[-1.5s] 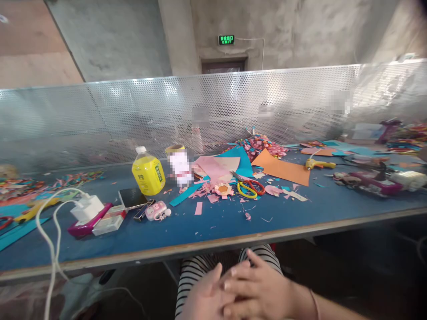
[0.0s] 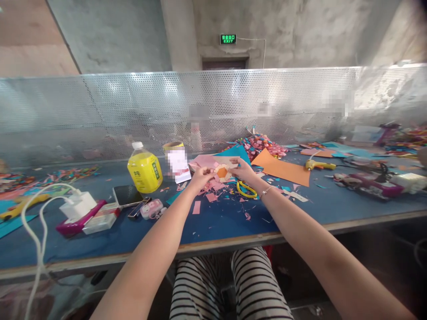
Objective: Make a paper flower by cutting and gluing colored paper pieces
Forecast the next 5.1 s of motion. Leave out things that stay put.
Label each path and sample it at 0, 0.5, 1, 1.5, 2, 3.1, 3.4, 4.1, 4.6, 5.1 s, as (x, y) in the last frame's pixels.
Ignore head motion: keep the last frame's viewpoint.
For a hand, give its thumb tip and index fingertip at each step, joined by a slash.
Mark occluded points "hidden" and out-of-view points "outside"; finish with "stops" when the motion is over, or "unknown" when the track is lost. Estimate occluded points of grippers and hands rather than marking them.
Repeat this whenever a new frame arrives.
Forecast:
pink paper flower with orange center: (222, 172) (222, 173) (222, 173) (223, 177) (223, 179) (226, 176) (249, 160) (225, 190) stops
left hand: (218, 173)/(214, 173) (217, 172)/(216, 170) (216, 173)/(217, 166) (218, 175)/(220, 169) (222, 174)/(220, 172) (224, 180)/(220, 171) (202, 161)/(205, 165) (207, 167)/(208, 176) (207, 171)/(208, 170) (211, 185)/(215, 182)
right hand: (228, 170)/(229, 163) (225, 173)/(229, 170) (225, 173)/(227, 171) (225, 170)/(227, 173) (226, 173)/(228, 176) (225, 169)/(227, 164) (239, 161)/(233, 161) (228, 184)/(224, 185) (231, 178)/(227, 180) (232, 182)/(230, 182)

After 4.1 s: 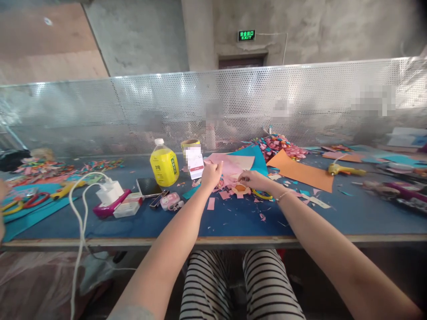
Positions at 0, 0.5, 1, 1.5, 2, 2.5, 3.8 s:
left hand: (222, 164)/(223, 174) (221, 169)/(222, 168) (224, 183)/(228, 180) (223, 180)/(222, 182) (229, 172)/(229, 169) (223, 180)/(225, 182) (222, 181)/(225, 183)
right hand: (242, 182)/(238, 184) (245, 177)/(241, 179) (246, 181)/(244, 181) (249, 170)/(246, 170) (243, 170)/(246, 169) (242, 180)/(237, 178) (237, 184)/(230, 181)

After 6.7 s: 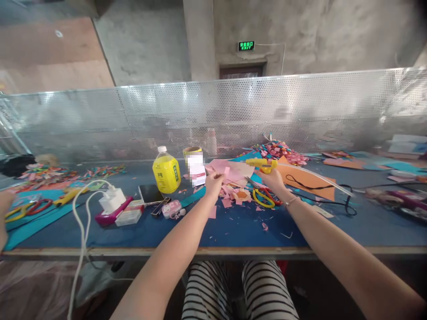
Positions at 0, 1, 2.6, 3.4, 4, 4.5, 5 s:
yellow hot glue gun: (264, 164) (256, 170) (273, 179) stops
small pink paper strip: (226, 172) (230, 174) (228, 172) (235, 175) (239, 176) stops
left hand: (226, 176)/(225, 177) (231, 177)/(229, 178) (230, 175)/(226, 175) (237, 180)/(235, 178) (240, 179)/(239, 177) stops
right hand: (255, 171)/(258, 172) (252, 178)/(255, 180) (273, 181)/(272, 177) (241, 183)/(240, 184) (241, 180)/(242, 182) stops

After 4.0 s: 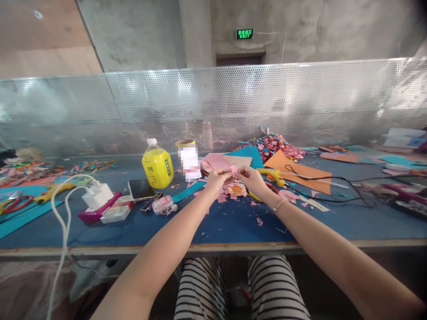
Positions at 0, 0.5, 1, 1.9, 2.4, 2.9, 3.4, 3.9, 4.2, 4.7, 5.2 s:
yellow hot glue gun: (272, 174) (272, 174) (272, 174) (272, 174) (272, 174) (272, 174) (272, 174) (274, 163) (286, 149) (256, 160) (254, 160)
small pink paper strip: (234, 170) (234, 170) (236, 171) (238, 172) (238, 171) (237, 171) (230, 168) (228, 169) (225, 169) (229, 170) (229, 171)
left hand: (234, 173)/(233, 172) (235, 175)/(235, 173) (235, 174)/(234, 172) (239, 177)/(237, 178) (239, 177)/(237, 178) (242, 176)/(237, 178) (232, 173)/(229, 174) (228, 171)/(223, 172) (229, 171)/(224, 173) (230, 171)/(227, 173) (231, 172)/(228, 174)
right hand: (235, 175)/(237, 177) (235, 174)/(239, 176) (236, 172)/(239, 176) (239, 170)/(241, 173) (237, 171)/(241, 173) (239, 170)/(242, 172) (263, 166)/(265, 169) (273, 172)/(271, 170) (281, 157)/(282, 156) (256, 166)/(264, 161) (256, 167)/(263, 161)

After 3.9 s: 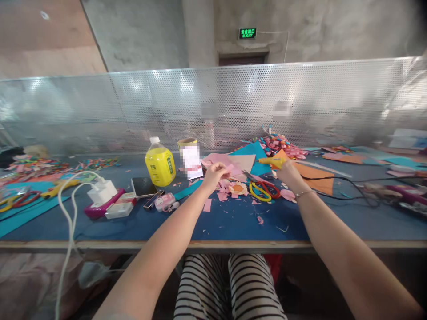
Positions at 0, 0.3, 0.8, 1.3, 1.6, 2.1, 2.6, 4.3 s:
yellow hot glue gun: (276, 163) (288, 148) (258, 159) (256, 159) (255, 159) (254, 160) hidden (288, 169)
right hand: (275, 171)/(273, 170) (283, 156)/(284, 155) (258, 166)/(266, 160) (258, 166)/(264, 160) (258, 167)/(264, 162) (260, 169)/(263, 164) unknown

